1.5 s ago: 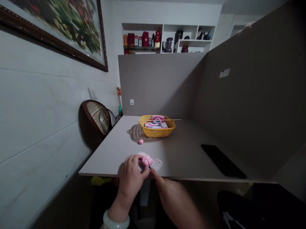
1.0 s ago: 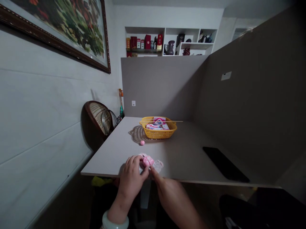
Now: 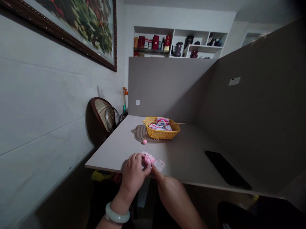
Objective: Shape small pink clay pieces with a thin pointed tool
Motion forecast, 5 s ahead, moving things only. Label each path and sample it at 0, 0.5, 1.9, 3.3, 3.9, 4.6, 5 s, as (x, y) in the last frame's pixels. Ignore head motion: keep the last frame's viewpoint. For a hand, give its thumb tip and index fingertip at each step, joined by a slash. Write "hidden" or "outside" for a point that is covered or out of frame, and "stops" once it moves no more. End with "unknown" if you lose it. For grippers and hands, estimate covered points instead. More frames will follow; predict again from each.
thin knife tool with yellow handle: (152, 165) (152, 166) hidden (154, 169) (156, 170) (151, 164) (153, 168)
left hand: (146, 163)/(144, 159) (146, 163)/(145, 159) (149, 167)/(154, 158) stops

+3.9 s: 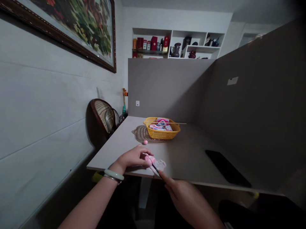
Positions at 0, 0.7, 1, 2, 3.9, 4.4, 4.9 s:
thin knife tool with yellow handle: (157, 170) (152, 164) (155, 169) (158, 172) hidden (154, 168) (152, 163)
right hand: (169, 185)/(156, 169) (165, 180)/(154, 165) (168, 183)/(155, 166) (176, 197)/(160, 176) unknown

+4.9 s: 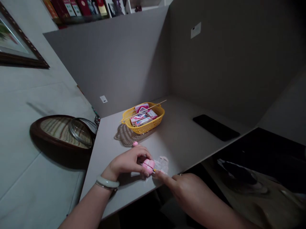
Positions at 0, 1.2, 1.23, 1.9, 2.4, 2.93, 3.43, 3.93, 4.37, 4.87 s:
thin knife tool with yellow handle: (154, 170) (154, 173) (154, 173) (160, 177) (160, 177) (159, 176) (156, 173) (161, 177) (156, 172) (155, 171)
right hand: (179, 187)/(157, 174) (175, 189)/(156, 172) (178, 190)/(157, 173) (188, 197)/(162, 178) (189, 195)/(162, 178) (186, 193)/(161, 176) (177, 188)/(157, 174) (191, 199)/(164, 177) (178, 188)/(158, 173) (177, 186)/(157, 173)

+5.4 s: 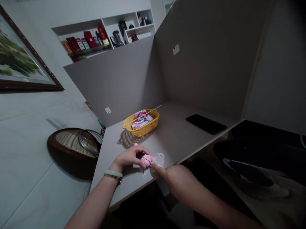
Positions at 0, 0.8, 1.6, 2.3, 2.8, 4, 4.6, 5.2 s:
thin knife tool with yellow handle: (151, 163) (158, 167) (152, 163) (152, 163) (152, 162) (153, 164) (157, 166) (161, 167)
right hand: (165, 173)/(152, 164) (176, 178)/(159, 167) (166, 173)/(152, 162) (171, 175)/(154, 164) (169, 174)/(153, 163) (171, 174)/(156, 166) (176, 176)/(158, 166) (184, 179)/(162, 168)

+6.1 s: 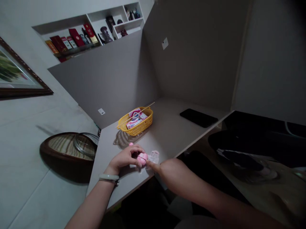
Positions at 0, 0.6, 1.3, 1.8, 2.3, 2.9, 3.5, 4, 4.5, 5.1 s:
thin knife tool with yellow handle: (147, 161) (148, 162) (153, 165) (152, 165) (147, 164) (149, 165) stops
right hand: (163, 171)/(148, 163) (165, 172)/(150, 163) (178, 176)/(155, 165) (174, 174)/(152, 165) (168, 172)/(150, 165) (167, 172)/(151, 164) (166, 171)/(151, 162) (168, 171)/(152, 166) unknown

